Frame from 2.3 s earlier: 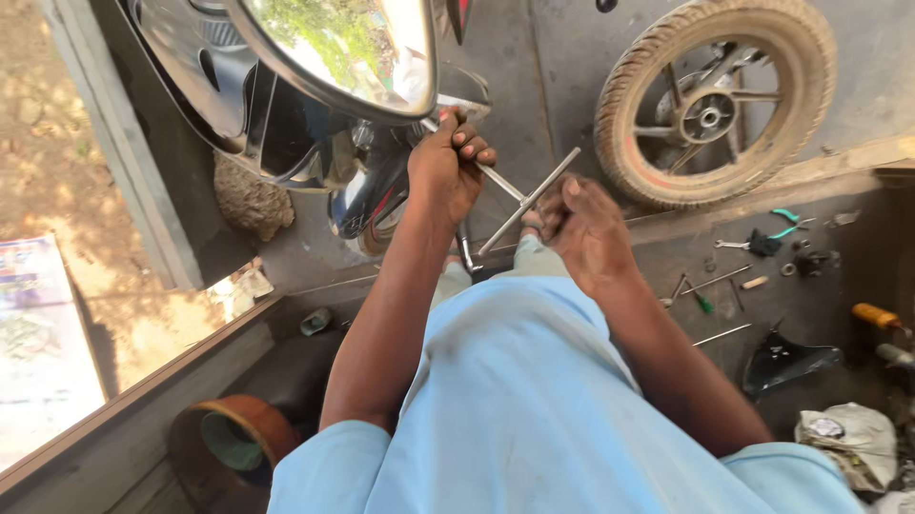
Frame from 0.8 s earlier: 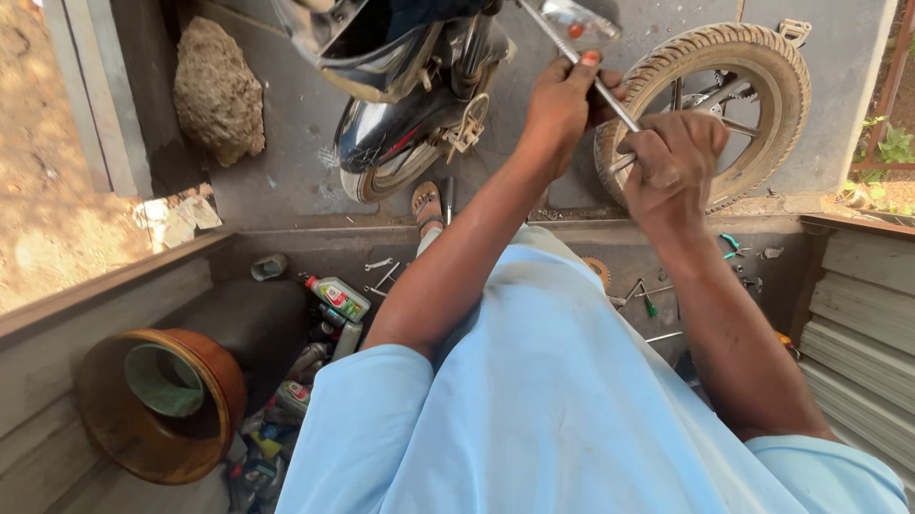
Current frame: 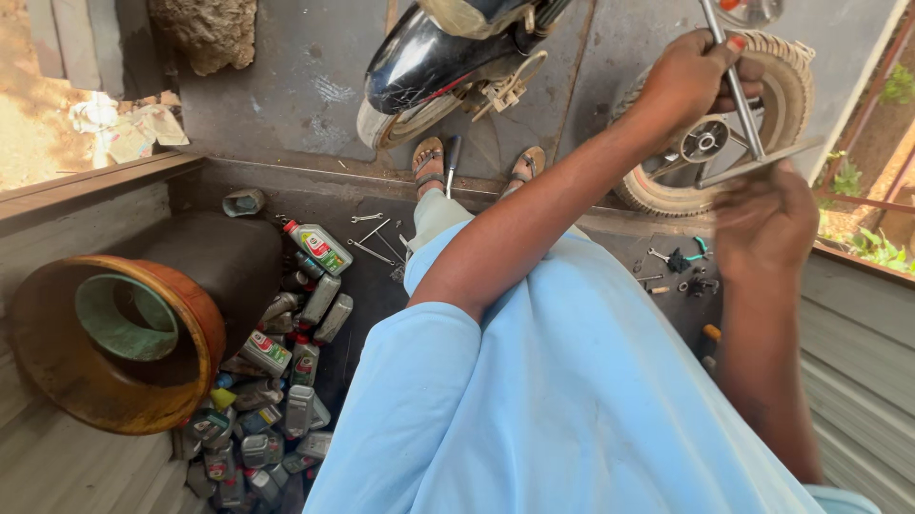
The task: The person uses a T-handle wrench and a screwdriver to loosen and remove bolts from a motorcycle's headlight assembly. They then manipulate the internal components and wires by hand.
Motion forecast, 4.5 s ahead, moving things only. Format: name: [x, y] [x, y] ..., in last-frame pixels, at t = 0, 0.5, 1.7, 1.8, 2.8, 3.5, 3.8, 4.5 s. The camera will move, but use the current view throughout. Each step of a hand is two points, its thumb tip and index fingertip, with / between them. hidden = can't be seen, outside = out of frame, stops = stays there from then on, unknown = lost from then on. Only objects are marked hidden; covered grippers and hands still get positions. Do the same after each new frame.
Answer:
steel T-handle wrench: [735, 83] [736, 101] [717, 106] [719, 103] [740, 91] [707, 123] [727, 94] [769, 142]
left hand: [740, 37]/[749, 49] [740, 51]/[738, 67] [611, 61]/[629, 8] [615, 62]/[635, 12] [638, 73]/[639, 15] [693, 52]/[689, 51] [722, 25]/[711, 20] [680, 62]/[672, 59]
right hand: [773, 154]/[808, 133] [730, 172]/[779, 151] [729, 171]/[690, 160] [728, 174]/[689, 165] [753, 158]/[717, 152] [778, 200]/[794, 169] [723, 196]/[734, 190] [799, 185]/[827, 158]

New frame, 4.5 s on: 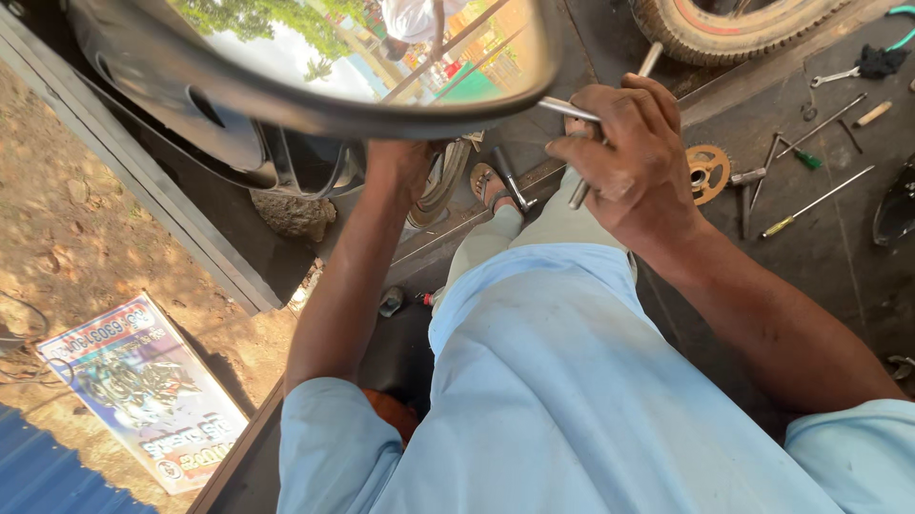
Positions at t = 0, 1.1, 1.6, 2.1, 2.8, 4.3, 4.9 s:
steel T-handle wrench: [550, 104] outside outside outside [515, 78] [566, 123] [541, 105]
black headlight cowl with visor: [272, 150] [272, 150] [272, 150] [272, 150] [272, 150] [238, 197] [230, 149]
left hand: [436, 97]/[443, 87] outside outside outside [424, 124]/[401, 117] [262, 215]/[290, 186] [346, 124]/[280, 116]
right hand: [579, 141]/[572, 110] [627, 55]/[608, 66] [577, 36]/[568, 42] [579, 61]/[570, 65] [576, 95]/[568, 95] [603, 134]/[612, 133] [587, 119]/[587, 123]

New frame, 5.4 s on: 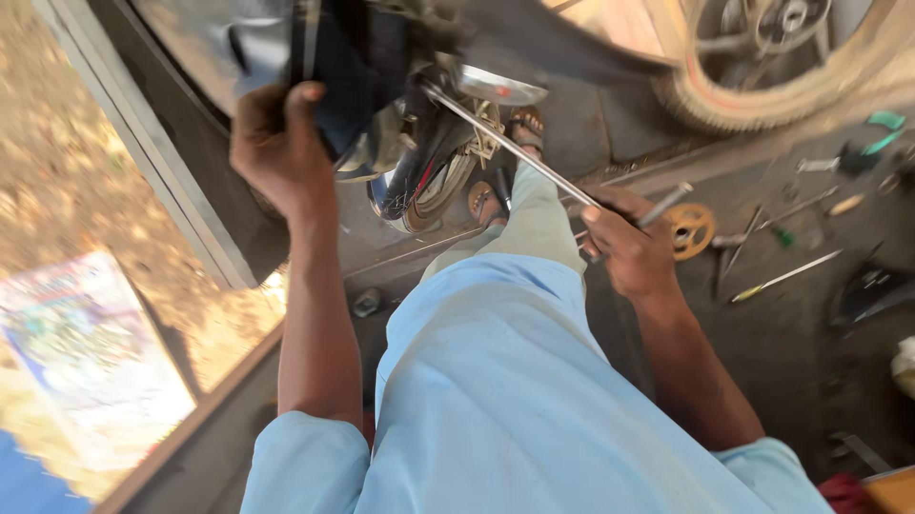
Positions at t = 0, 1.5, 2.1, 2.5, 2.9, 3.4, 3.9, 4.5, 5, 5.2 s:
steel T-handle wrench: [529, 158] [506, 82] outside outside [545, 20] [562, 34] [560, 2] outside outside outside
black headlight cowl with visor: [322, 86] [271, 24] [274, 9] outside outside stops
left hand: [304, 83]/[295, 96] [235, 37]/[235, 52] [253, 41]/[242, 52] [388, 53]/[356, 18] [477, 2]/outside [492, 19]/outside outside outside outside outside
right hand: [592, 206]/[577, 194] [542, 129]/[501, 132] [597, 17]/outside outside [634, 16]/outside [663, 99]/[675, 48] [675, 58]/[708, 5] outside outside [670, 18]/outside

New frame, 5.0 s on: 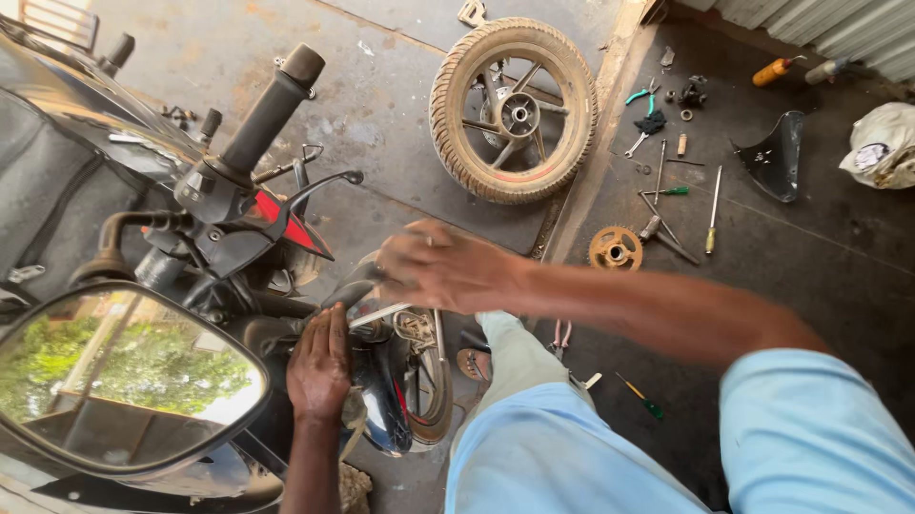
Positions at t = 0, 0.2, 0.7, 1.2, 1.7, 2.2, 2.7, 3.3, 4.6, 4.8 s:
steel T-handle wrench: [377, 314] [383, 308] [383, 307] [388, 314] [439, 295] [429, 303] [438, 302] [429, 316] [404, 363] [402, 349]
black headlight cowl with visor: [250, 464] [250, 464] [250, 464] [250, 464] [250, 464] [250, 464] [250, 464] hidden [294, 388] [298, 388]
left hand: [334, 332]/[335, 299] [333, 331]/[333, 298] [335, 329]/[335, 298] [338, 329]/[335, 304] [395, 328]/[392, 318] [386, 329]/[374, 297] [402, 333]/[398, 314] [348, 341]/[313, 326] [216, 357]/[224, 387] [204, 380]/[213, 398]
right hand: [429, 281]/[397, 261] [442, 282]/[438, 269] [426, 280]/[422, 277] [417, 311]/[396, 293] [472, 288]/[454, 268] [470, 281]/[447, 263] [486, 285]/[483, 252] [486, 307]/[479, 295] [456, 392]/[458, 380] [447, 381]/[436, 368]

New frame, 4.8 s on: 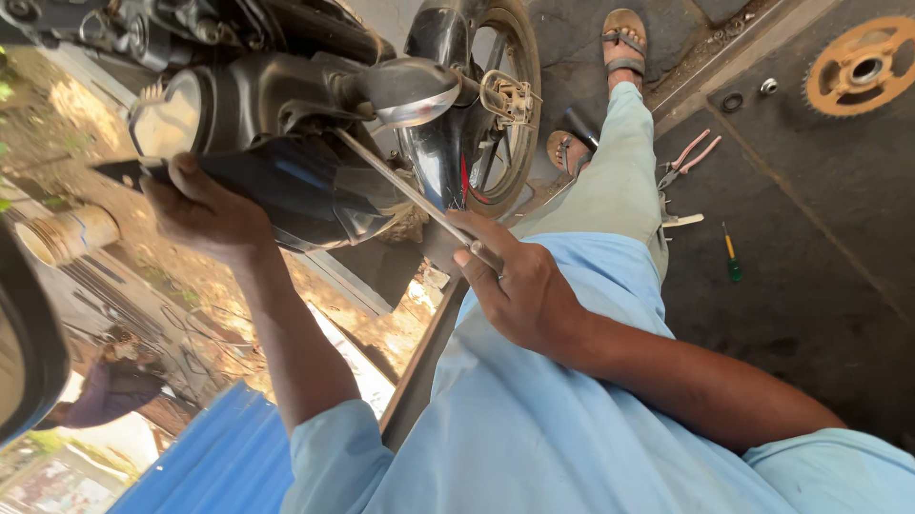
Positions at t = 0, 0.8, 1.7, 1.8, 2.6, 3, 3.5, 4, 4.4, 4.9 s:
steel T-handle wrench: [417, 197] [431, 181] [461, 167] [444, 133] [367, 117] [422, 98] [415, 103] [415, 81] [441, 76] [458, 53]
black headlight cowl with visor: [286, 193] [288, 206] [299, 193] [293, 183] [232, 225] stops
left hand: [165, 153]/[189, 170] [210, 160]/[222, 189] [210, 164]/[223, 190] [209, 170]/[225, 188] [373, 145]/[310, 111] [365, 103]/[368, 72] [367, 89]/[372, 49] [353, 90]/[359, 31] [368, 101]/[380, 36] [376, 80]/[396, 26]
right hand: [463, 261]/[456, 236] [495, 213]/[485, 193] [514, 184]/[494, 203] [497, 138]/[476, 168] [454, 109]/[409, 85] [489, 84]/[482, 80] [490, 145]/[451, 122] [499, 107]/[451, 63] [512, 108]/[491, 28] [552, 106]/outside

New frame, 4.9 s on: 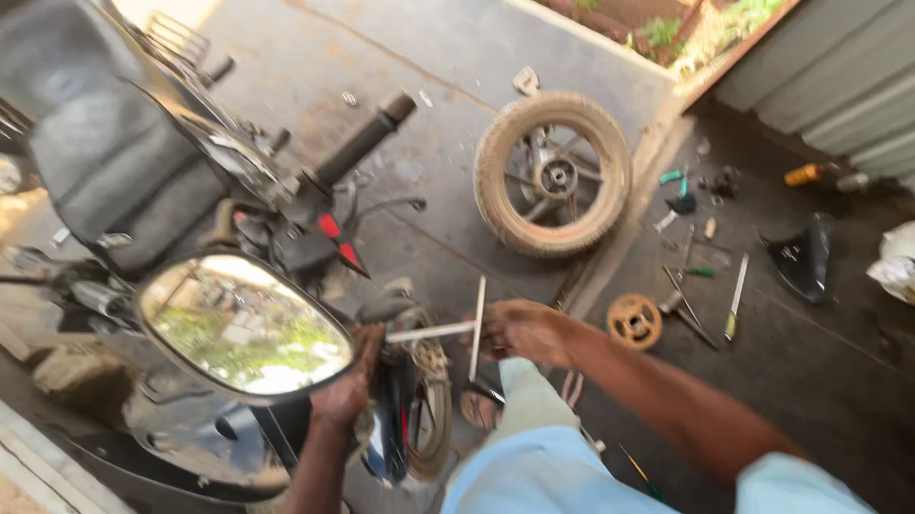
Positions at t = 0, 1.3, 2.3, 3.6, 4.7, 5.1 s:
steel T-handle wrench: [417, 334] [405, 353] [428, 369] [413, 362] [443, 386] [445, 401]
black headlight cowl with visor: [250, 464] [250, 464] hidden hidden [363, 417] [376, 407]
left hand: [357, 363]/[370, 331] [361, 369]/[358, 347] [370, 386]/[373, 360] [370, 386]/[372, 357] [344, 392]/[314, 364] [349, 391]/[313, 365]
right hand: [480, 343]/[456, 301] [483, 352]/[441, 332] [472, 372]/[455, 353] [472, 356]/[439, 344] [501, 398]/[489, 407] [494, 415]/[483, 421]

